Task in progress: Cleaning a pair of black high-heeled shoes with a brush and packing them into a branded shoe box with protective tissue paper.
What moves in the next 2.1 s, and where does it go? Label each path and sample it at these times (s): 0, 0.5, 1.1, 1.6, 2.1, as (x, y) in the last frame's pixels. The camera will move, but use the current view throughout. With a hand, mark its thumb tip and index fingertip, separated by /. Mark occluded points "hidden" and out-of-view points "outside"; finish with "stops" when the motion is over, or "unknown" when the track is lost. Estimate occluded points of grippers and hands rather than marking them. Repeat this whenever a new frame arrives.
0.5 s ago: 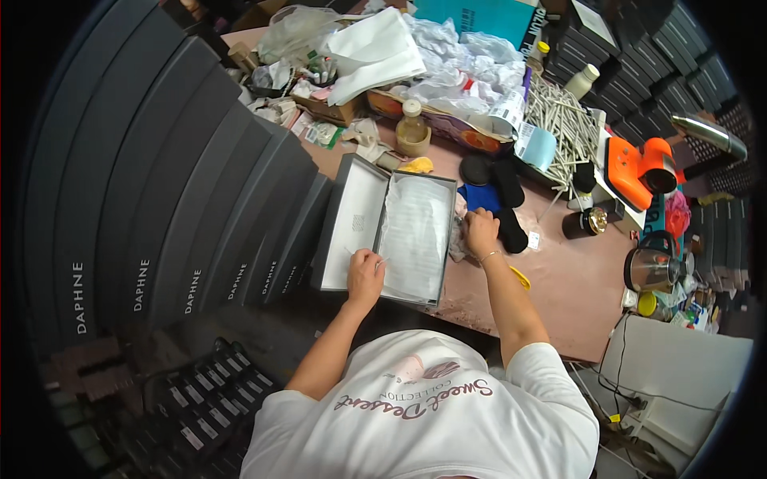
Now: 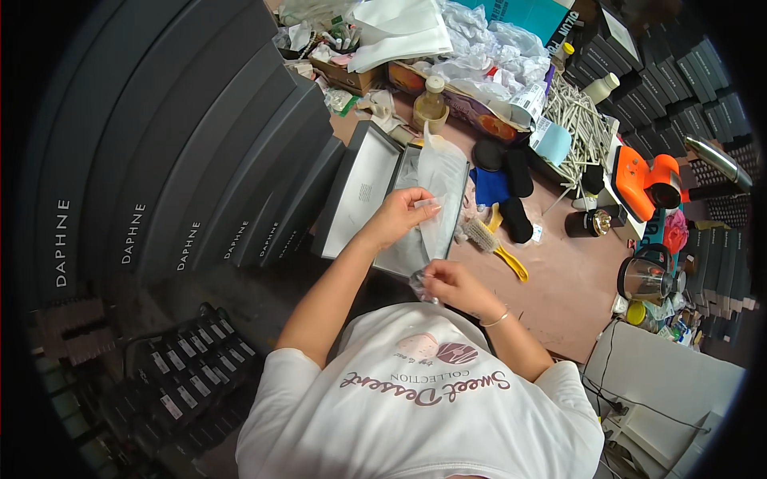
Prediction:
white tissue paper sheet: (439, 198) (413, 210) (423, 217) (422, 218) (435, 202)
left hand: (435, 208)/(435, 206) (357, 237)/(357, 238) (422, 243)/(392, 227) (345, 239)/(331, 216) (330, 215)/(329, 202)
right hand: (424, 283)/(426, 286) (443, 221)/(460, 191) (406, 191)/(407, 181) (387, 196)/(389, 194) (371, 192)/(386, 175)

